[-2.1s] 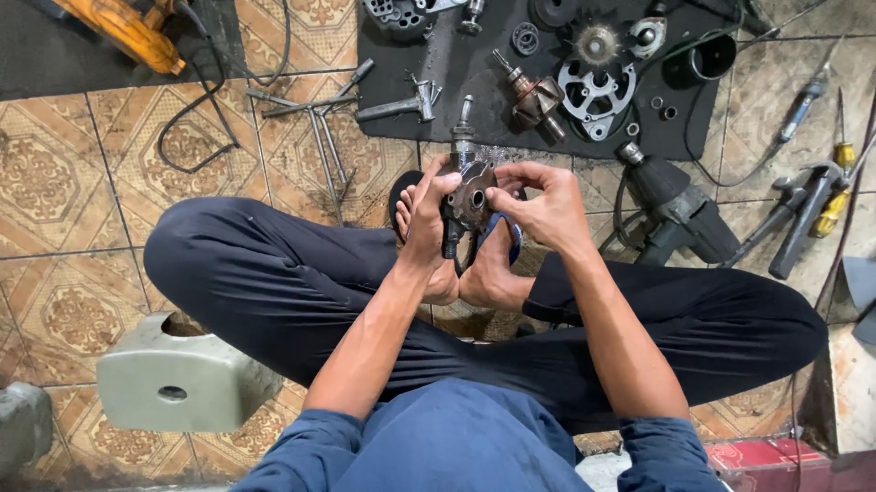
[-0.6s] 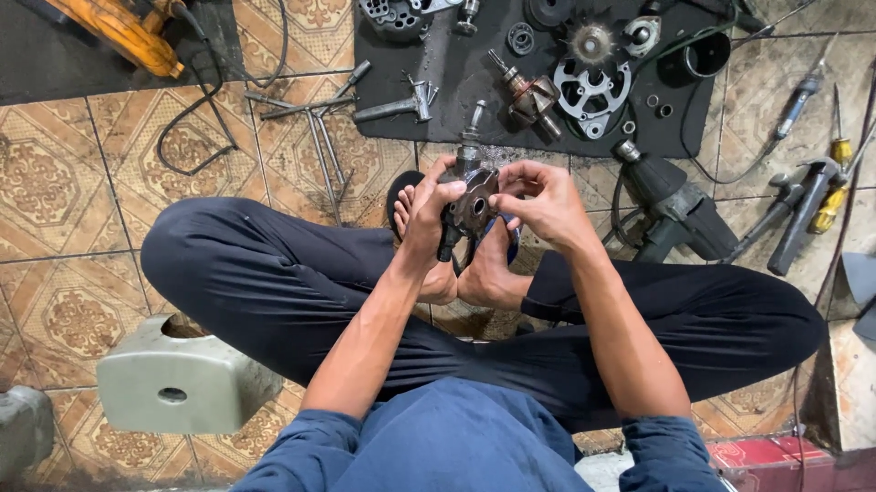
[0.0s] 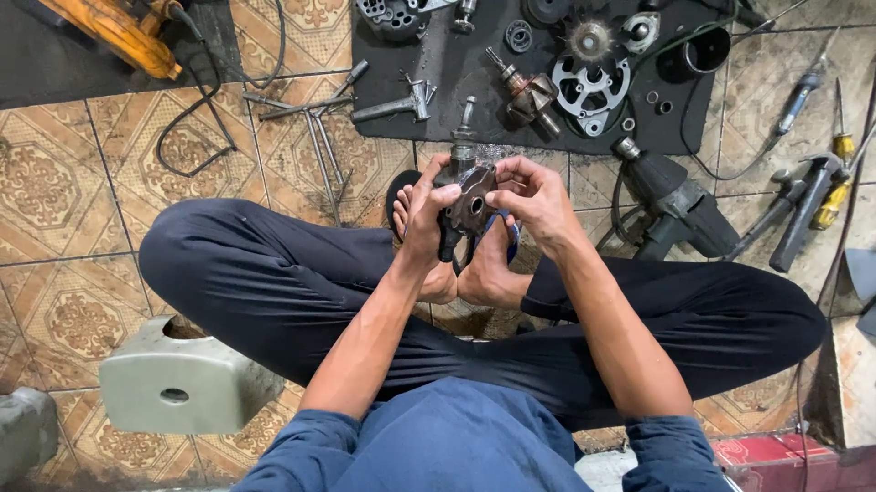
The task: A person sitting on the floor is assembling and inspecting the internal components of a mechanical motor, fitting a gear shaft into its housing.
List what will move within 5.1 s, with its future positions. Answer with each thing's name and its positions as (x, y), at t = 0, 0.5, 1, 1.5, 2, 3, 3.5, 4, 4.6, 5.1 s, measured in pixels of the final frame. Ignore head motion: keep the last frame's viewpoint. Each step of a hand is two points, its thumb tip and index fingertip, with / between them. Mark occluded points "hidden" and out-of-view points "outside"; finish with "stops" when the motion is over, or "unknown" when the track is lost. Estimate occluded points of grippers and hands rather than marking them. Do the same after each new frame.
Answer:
left hand: (454, 194)/(463, 166) (455, 195)/(461, 166) (448, 184)/(459, 160) (447, 183)/(457, 160) (450, 187)/(463, 160) (452, 183)/(461, 156) (451, 186)/(464, 161) (440, 175)/(453, 150) (426, 182)/(448, 166) (432, 180)/(452, 162)
right hand: (488, 199)/(492, 175) (488, 201)/(492, 177) (490, 197)/(494, 171) (493, 196)/(495, 175) (489, 199)/(492, 176) (490, 201)/(495, 176) (510, 190)/(497, 175) (491, 194)/(494, 167) (492, 182)/(487, 174) (488, 192)/(484, 181)

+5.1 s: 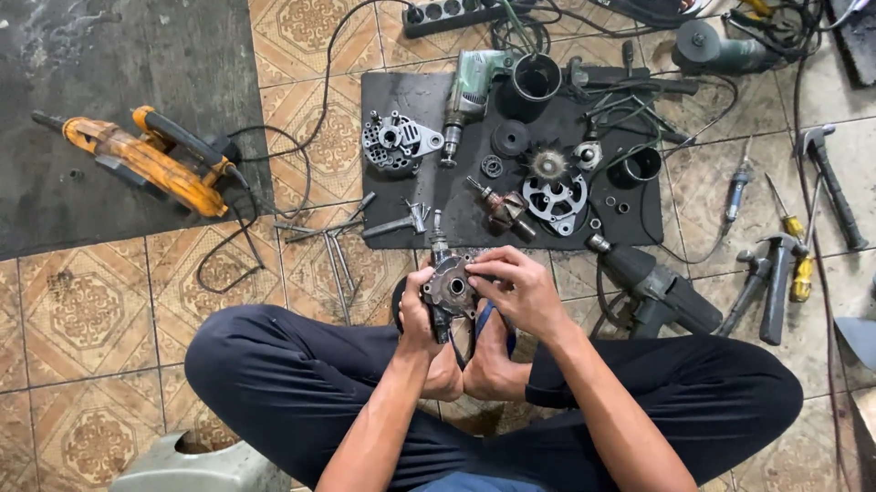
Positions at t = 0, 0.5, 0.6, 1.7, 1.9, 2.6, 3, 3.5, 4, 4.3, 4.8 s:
round metal pump housing with pipe fittings: (453, 286) (447, 285) (447, 286) (449, 283) (448, 284) (449, 284) (447, 286) (448, 283) (436, 276) stops
left hand: (425, 273)/(441, 257) (420, 268)/(436, 253) (422, 267)/(438, 250) (422, 273)/(445, 248) (431, 261)/(436, 233) (420, 267)/(428, 244) (420, 266)/(432, 243) (419, 270)/(427, 245) (414, 264)/(419, 244) (412, 269)/(417, 251) (412, 267)/(415, 253)
right hand: (472, 278)/(468, 270) (480, 272)/(482, 285) (486, 264)/(487, 274) (482, 270)/(487, 271) (469, 283)/(468, 277) (467, 283)/(460, 277) (467, 283)/(464, 282) (467, 282)/(464, 282) (452, 286)/(449, 284) (449, 288)/(448, 286) (466, 275)/(476, 278)

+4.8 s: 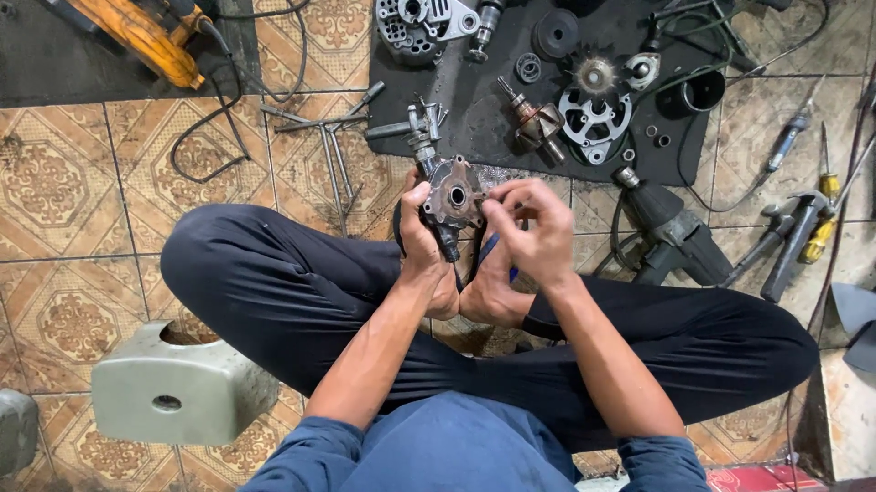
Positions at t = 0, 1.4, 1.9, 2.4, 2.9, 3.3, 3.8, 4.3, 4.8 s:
round metal pump housing with pipe fittings: (453, 195) (469, 206) stops
left hand: (425, 184)/(430, 167) (443, 194)/(439, 157) (444, 202)/(457, 169) (450, 201)/(467, 171) (447, 204)/(463, 176) (445, 208)/(457, 178) (447, 202)/(460, 171) (442, 205)/(450, 177) (445, 204)/(454, 170)
right hand: (485, 201)/(496, 206) (486, 224)/(496, 172) (484, 226)/(491, 180) (490, 227)/(497, 184) (490, 225)/(497, 190) (489, 218)/(498, 190) (490, 219)/(498, 188) (494, 222)/(497, 186) (487, 222)/(494, 188)

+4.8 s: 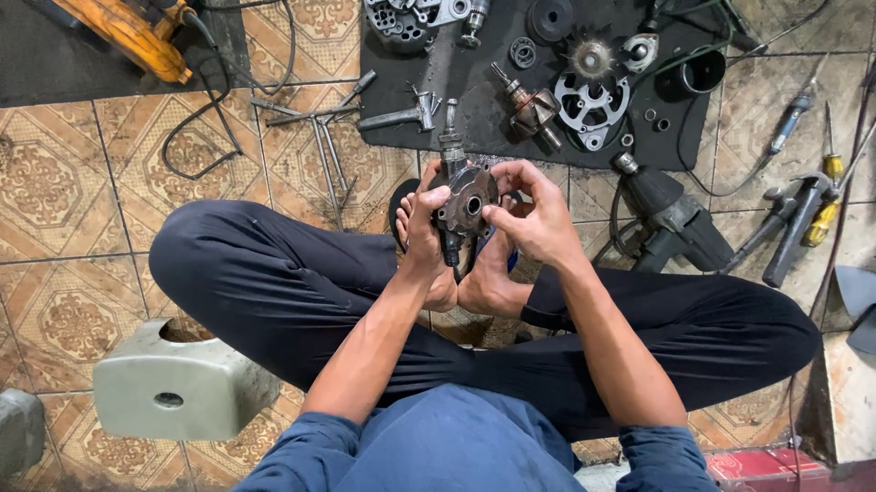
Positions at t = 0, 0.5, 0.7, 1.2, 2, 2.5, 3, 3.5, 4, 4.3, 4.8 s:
round metal pump housing with pipe fittings: (468, 202) (464, 199) (460, 197) (451, 195) (457, 197) (455, 197) (461, 197) (465, 202) stops
left hand: (441, 195)/(449, 160) (436, 184)/(447, 150) (432, 182)/(439, 148) (415, 175)/(428, 145) (432, 170)/(448, 151) (427, 175)/(432, 143) (433, 175)/(442, 162) (431, 191)/(441, 162) (440, 191)/(454, 159) (433, 189)/(444, 161) (433, 192)/(441, 166)
right hand: (484, 213)/(490, 178) (528, 182)/(516, 188) (508, 185)/(506, 179) (472, 206)/(469, 204) (484, 195)/(477, 189) (481, 197)/(474, 193) (496, 185)/(504, 191) (490, 195)/(497, 163) (503, 186)/(502, 164) (518, 177)/(523, 166) (507, 182)/(512, 153)

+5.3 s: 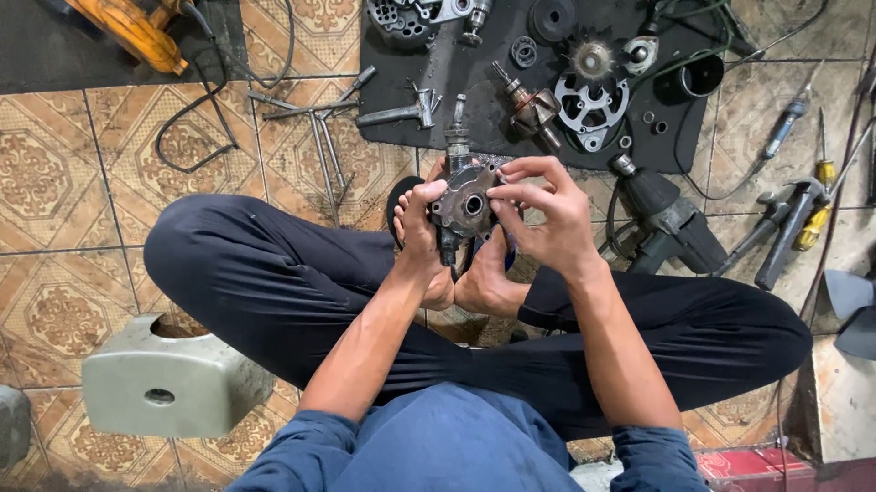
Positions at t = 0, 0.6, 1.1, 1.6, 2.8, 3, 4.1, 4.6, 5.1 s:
left hand: (435, 185)/(444, 154) (434, 182)/(442, 149) (427, 183)/(438, 154) (438, 170)/(441, 144) (442, 172)/(446, 144) (429, 177)/(441, 147) (463, 196)/(474, 166) (466, 197)/(475, 165) (442, 182)/(458, 154)
right hand: (492, 196)/(488, 191) (490, 197)/(484, 197) (486, 197)/(480, 193) (485, 198)/(477, 191) (483, 201)/(478, 196) (482, 200)/(480, 197) (499, 200)/(514, 151) (499, 201)/(510, 148) (493, 208)/(504, 157)

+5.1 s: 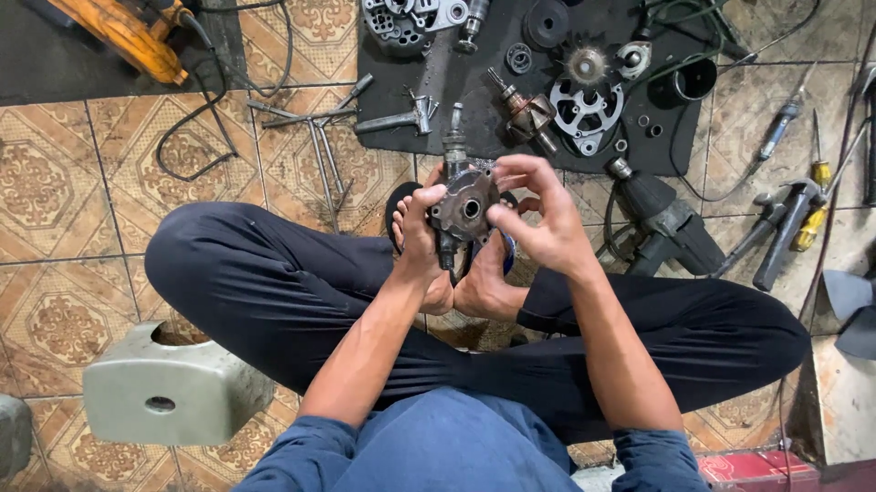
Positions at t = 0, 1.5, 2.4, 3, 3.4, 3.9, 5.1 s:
round metal pump housing with pipe fittings: (467, 206) (457, 199) (446, 194) (444, 191) (441, 191) (438, 190) (450, 189)
left hand: (439, 187)/(455, 159) (430, 177)/(439, 151) (408, 174)/(430, 162) (409, 165)/(434, 163) (399, 166)/(452, 153) (399, 170)/(448, 150) (416, 164)/(450, 157)
right hand: (490, 211)/(499, 161) (486, 205)/(492, 153) (511, 191)/(519, 147) (487, 194)/(480, 200) (515, 177)/(511, 182) (493, 199)/(511, 176) (519, 176)/(514, 182)

